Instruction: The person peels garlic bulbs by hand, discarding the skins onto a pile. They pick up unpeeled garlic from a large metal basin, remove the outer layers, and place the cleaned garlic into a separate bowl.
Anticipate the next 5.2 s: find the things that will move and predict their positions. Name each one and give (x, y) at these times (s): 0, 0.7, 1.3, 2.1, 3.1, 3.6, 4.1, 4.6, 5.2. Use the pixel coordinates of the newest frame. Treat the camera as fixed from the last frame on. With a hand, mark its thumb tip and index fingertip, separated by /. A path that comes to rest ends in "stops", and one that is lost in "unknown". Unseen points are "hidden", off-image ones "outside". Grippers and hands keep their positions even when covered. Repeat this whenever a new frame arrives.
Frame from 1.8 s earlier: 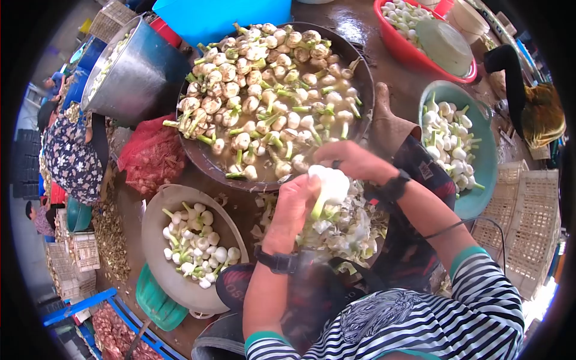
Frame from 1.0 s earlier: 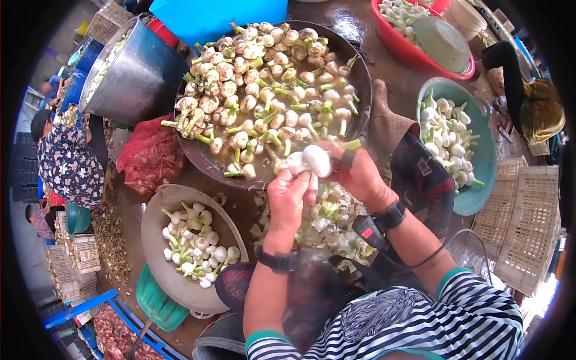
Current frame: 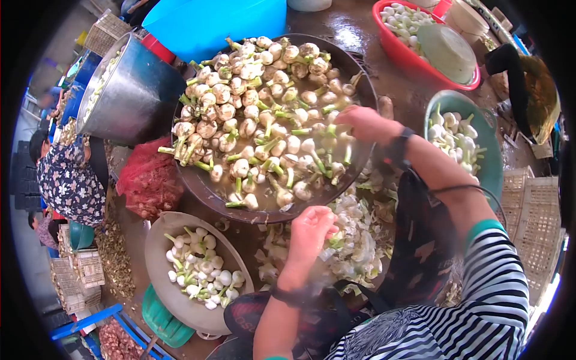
garlic bulb with leafy stem: hidden (291, 205) (298, 220) (300, 215) (293, 216) (314, 222) (309, 221) (330, 226) (320, 231)
left hand: (330, 214)/(331, 211) (318, 210)/(278, 186) (312, 232)/(294, 199) (297, 231)/(289, 199) (309, 225)/(291, 203) (307, 238)/(310, 204) (322, 230)/(302, 203) (304, 244)/(321, 207) (321, 232)/(315, 205)
right hand: (358, 132)/(341, 124) (301, 192)/(294, 178) (322, 213)/(311, 206) (342, 178)/(332, 172) (330, 225)/(322, 214) (342, 198)/(332, 188) (336, 211)/(325, 205) (358, 201)/(349, 196) (337, 217)/(327, 211)

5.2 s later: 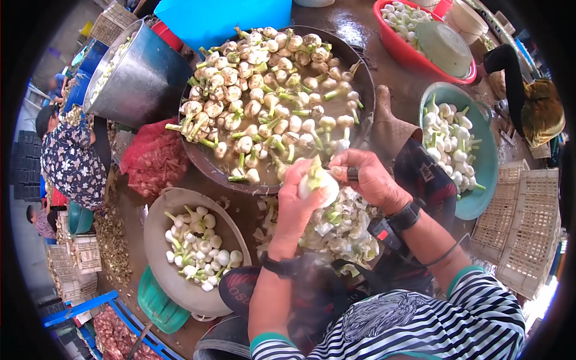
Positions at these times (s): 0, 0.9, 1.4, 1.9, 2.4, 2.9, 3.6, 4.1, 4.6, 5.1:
garlic bulb with leafy stem: (320, 187) (318, 165) (318, 175) (317, 176) (317, 178) (316, 169) (315, 169) (363, 155) (339, 169) (335, 174)
left hand: (320, 186)/(315, 165) (304, 173)/(302, 159) (304, 176)/(300, 159) (300, 179)/(300, 165) (298, 182)/(300, 168) (298, 181)/(297, 165) (313, 178)/(313, 170) (318, 194)/(316, 192) (331, 184)/(325, 168) (329, 192)/(327, 185)
right hand: (335, 171)/(326, 169) (316, 189)/(320, 143) (323, 198)/(323, 154) (325, 195)/(323, 155) (321, 199)/(322, 157) (333, 176)/(329, 152) (323, 182)/(316, 153) (396, 141)/(360, 128) (356, 172)/(336, 146) (338, 176)/(331, 155)

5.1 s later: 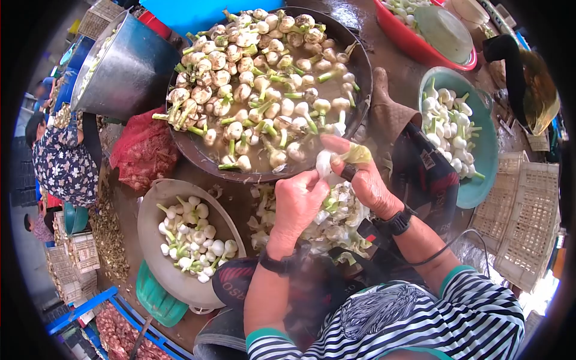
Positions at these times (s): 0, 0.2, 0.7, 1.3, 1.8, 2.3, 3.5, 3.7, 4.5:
garlic bulb with leafy stem: (331, 162) (334, 163) (367, 150) (334, 160) (203, 218) hidden hidden hidden hidden
garlic bulb with green stem: hidden hidden hidden hidden hidden hidden (287, 173) (293, 184) (335, 143)
left hand: (324, 181)/(322, 174) (322, 179)/(322, 176) (331, 215)/(321, 218) (325, 180)/(325, 179) (292, 191)/(294, 201) (338, 212)/(330, 195) (274, 171)/(264, 154) (270, 176)/(266, 163) (291, 192)/(293, 174)
right hand: (334, 164)/(326, 142) (336, 163)/(327, 143) (351, 157)/(348, 125) (323, 156)/(311, 143) (244, 188)/(232, 177) (332, 80)/(324, 73) (300, 190)/(281, 156) (304, 195)/(286, 158) (355, 116)/(325, 119)

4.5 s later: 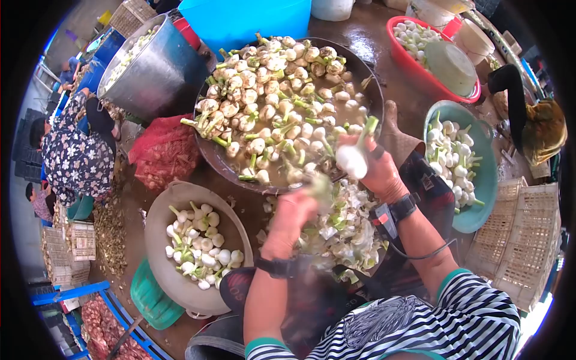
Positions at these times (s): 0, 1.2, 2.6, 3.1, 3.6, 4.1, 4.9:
garlic bulb with green stem: (352, 159) (372, 152) (354, 175) (346, 182) (361, 163) (322, 183) (333, 176)
left hand: (310, 200)/(313, 185) (329, 200)/(326, 210) (324, 188)/(329, 188) (323, 176)/(330, 185) (351, 224)/(334, 228) (299, 181)/(307, 177) (320, 182)/(324, 183)
right hand: (370, 137)/(344, 140) (392, 122)/(356, 129) (371, 149)/(338, 147) (362, 160)/(322, 164) (371, 137)/(342, 140) (319, 157)/(297, 161) (331, 165)/(329, 154)

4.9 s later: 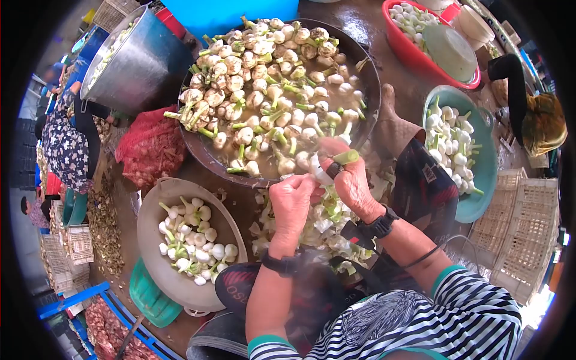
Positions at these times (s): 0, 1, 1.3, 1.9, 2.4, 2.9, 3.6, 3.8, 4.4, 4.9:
garlic bulb with green stem: hidden hidden hidden (309, 139) (297, 182) (310, 174) (315, 175) (311, 173) (338, 162) (337, 177)
left hand: (312, 177)/(318, 177) (339, 195)/(344, 192) (333, 185)/(333, 180) (297, 155)/(292, 146) (291, 176)/(285, 166) (290, 179)/(288, 164) (277, 163)/(284, 166) (283, 165)/(291, 168) (334, 180)/(327, 181) (323, 182)/(321, 187)
right hand: (325, 158)/(322, 145) (418, 106)/(415, 96) (340, 92)/(342, 85) (313, 149)/(296, 127) (305, 204)/(275, 163) (313, 149)/(295, 153) (357, 170)/(303, 150) (326, 169)/(311, 153) (359, 154)/(331, 143) (335, 166)/(320, 161)

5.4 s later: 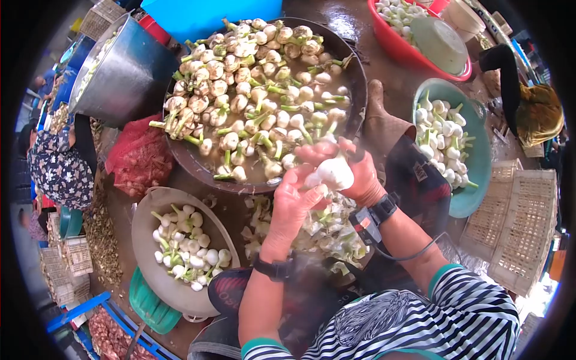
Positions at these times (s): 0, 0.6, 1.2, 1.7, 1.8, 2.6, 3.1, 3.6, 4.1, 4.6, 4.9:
garlic bulb with green stem: (335, 173) (318, 178) (365, 146) hidden hidden hidden hidden hidden hidden hidden hidden
garlic bulb with green stem: hidden hidden hidden hidden hidden hidden (282, 167) (286, 168) (289, 173) (293, 171) (297, 166)
left hand: (321, 182)/(322, 182) (298, 179)/(306, 186) (321, 213)/(317, 218) (329, 200)/(325, 202) (327, 197)/(324, 194) (314, 165)/(315, 175) (268, 172)/(262, 159) (265, 171)/(257, 163) (281, 176)/(269, 153) (289, 184)/(269, 167) (293, 183)/(276, 169)
right hand: (325, 161)/(309, 147) (322, 154)/(300, 163) (380, 124)/(361, 127) (356, 93)/(347, 81) (330, 85)/(325, 78) (331, 79)/(323, 75) (290, 182)/(279, 144) (297, 175)/(284, 153) (295, 170)/(282, 153) (298, 171)/(294, 174) (304, 167)/(299, 169)

